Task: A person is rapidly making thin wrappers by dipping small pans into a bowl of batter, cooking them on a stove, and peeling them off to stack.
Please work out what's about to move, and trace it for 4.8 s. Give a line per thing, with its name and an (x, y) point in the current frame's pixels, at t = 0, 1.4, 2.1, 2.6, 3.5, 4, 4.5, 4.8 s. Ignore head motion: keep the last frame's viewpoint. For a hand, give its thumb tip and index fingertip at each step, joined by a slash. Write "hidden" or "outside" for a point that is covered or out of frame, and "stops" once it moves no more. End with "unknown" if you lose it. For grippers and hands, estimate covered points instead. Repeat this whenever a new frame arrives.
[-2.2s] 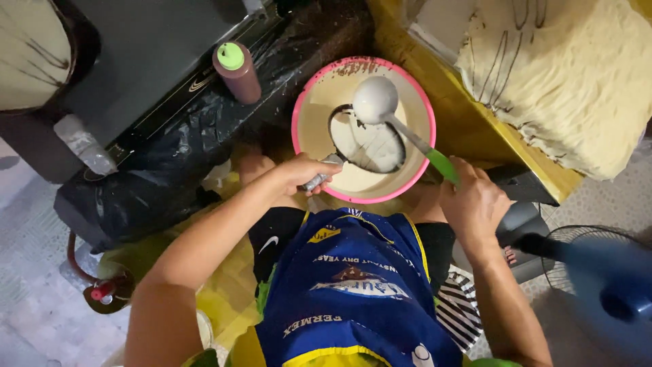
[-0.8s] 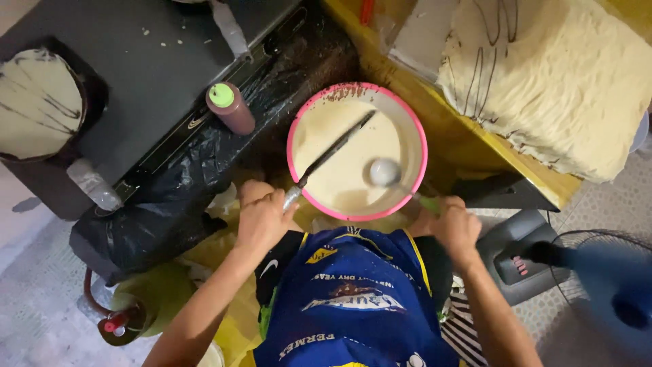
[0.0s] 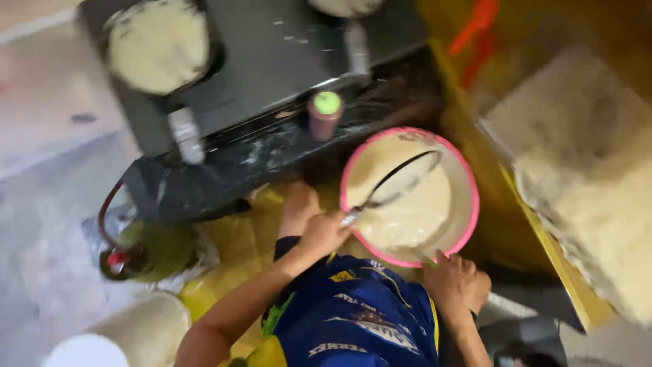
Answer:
small black frying pan with wrapped handle: (404, 178) (168, 46) (174, 51) stops
small black frying pan with wrapped handle: (158, 46) (403, 150) (601, 140) (585, 104) (279, 144) (409, 212) (415, 202) (255, 136)
ladle with green handle: (420, 256) hidden (434, 267) stops
squeeze bottle of brown sauce with green cap: (325, 115) (325, 115) (325, 115) (325, 115) (369, 128) (446, 214) (474, 245) (372, 147)
left hand: (351, 228)/(344, 212) (186, 112)/(198, 121) (131, 145)/(162, 132) (310, 198)/(307, 183) (286, 244)/(275, 249) (366, 267)/(354, 270) (370, 260)/(355, 269) (272, 244)/(264, 246)
right hand: (427, 265)/(440, 258) (443, 251)/(416, 226) (600, 211)/(627, 192) (571, 184)/(581, 170) (346, 128)/(381, 112) (423, 238)/(445, 208) (452, 253)/(475, 231) (352, 160)/(379, 141)

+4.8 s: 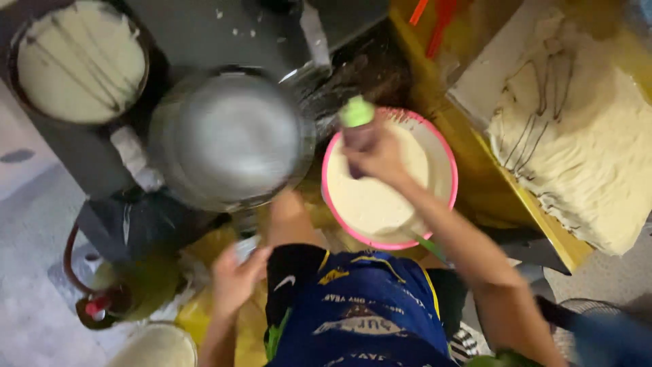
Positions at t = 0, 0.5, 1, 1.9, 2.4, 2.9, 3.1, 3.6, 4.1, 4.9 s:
small black frying pan with wrapped handle: (232, 140) (248, 135) (376, 165) (377, 146) (375, 146) (418, 171) (413, 185) (433, 186) (413, 182) (400, 177)
ladle with green handle: (424, 243) (432, 224) (440, 204) (448, 187) (454, 178) (468, 185) (456, 194) (482, 189) (485, 197) (413, 232)
squeeze bottle of brown sauce with green cap: (360, 138) (324, 121) (290, 105) stops
left hand: (269, 251)/(260, 254) (272, 258)/(263, 254) (346, 224)/(323, 226) (347, 192)/(336, 204) (355, 222)/(352, 229) (386, 207)/(373, 219) (387, 218)/(369, 224) (385, 242)/(371, 244) (372, 231)/(358, 231) (343, 212)/(330, 210)
right hand: (339, 153)/(365, 129) (355, 184)/(363, 167) (467, 224)/(463, 226) (488, 236)/(484, 212) (501, 228)/(493, 203) (498, 243)/(501, 217) (483, 245)/(491, 221) (501, 253)/(515, 227) (499, 251)/(511, 233) (421, 249)/(421, 240)

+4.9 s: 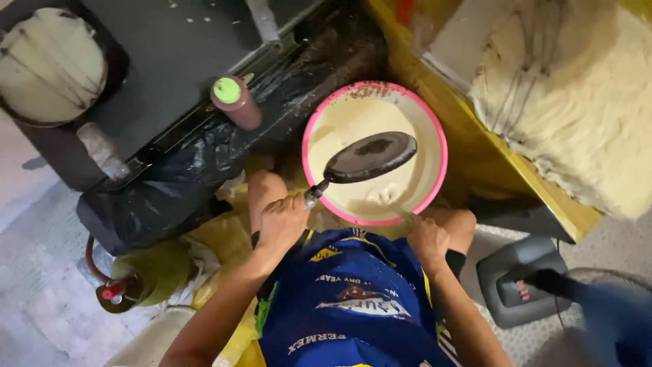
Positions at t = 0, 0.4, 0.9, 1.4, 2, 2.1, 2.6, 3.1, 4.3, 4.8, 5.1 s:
small black frying pan with wrapped handle: (371, 157) (356, 142) outside outside outside stops
small black frying pan with wrapped handle: hidden outside outside (456, 53) (548, 55) (553, 52) (537, 12) (339, 35) (338, 79) (163, 96) (97, 160)
ladle with green handle: (401, 211) (412, 220) stops
left hand: (311, 200)/(298, 199) (334, 206)/(325, 215) (296, 87)/(296, 99) (278, 8)/(285, 28) (290, 48)/(255, 33) (320, 91)/(282, 58) (367, 203)/(360, 174) (385, 177)/(380, 158) (346, 192)/(345, 189) (242, 234)/(242, 213) (188, 262)/(191, 255)
right hand: (411, 228)/(411, 218) (393, 124)/(393, 112) outside (486, 141)/(484, 162) (553, 142)/(585, 108) (554, 140)/(583, 106) (600, 67)/(616, 37) (388, 146)/(359, 160) (590, 67)/(603, 62) (262, 142)/(276, 80) (222, 116)/(254, 85)

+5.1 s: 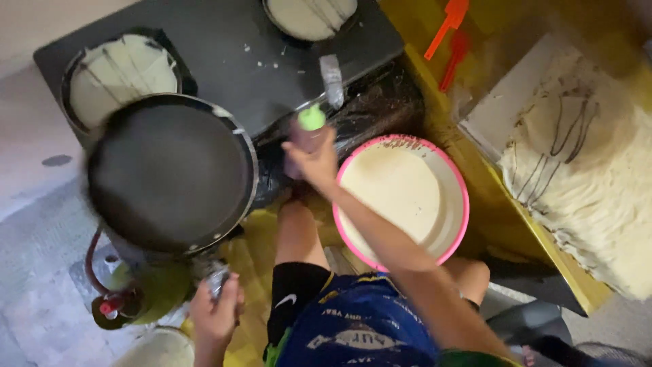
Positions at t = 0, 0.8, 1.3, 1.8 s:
small black frying pan with wrapped handle: (171, 173) (427, 217) (284, 143) (275, 158)
squeeze bottle of brown sauce with green cap: (307, 141) (476, 232) (397, 149) hidden
left hand: (233, 285)/(235, 277) (382, 277)/(370, 285) (288, 251)/(284, 258) (278, 270)/(269, 274)
right hand: (290, 149)/(321, 124) (467, 249)/(489, 229) (377, 159)/(412, 134) (344, 194)/(358, 173)

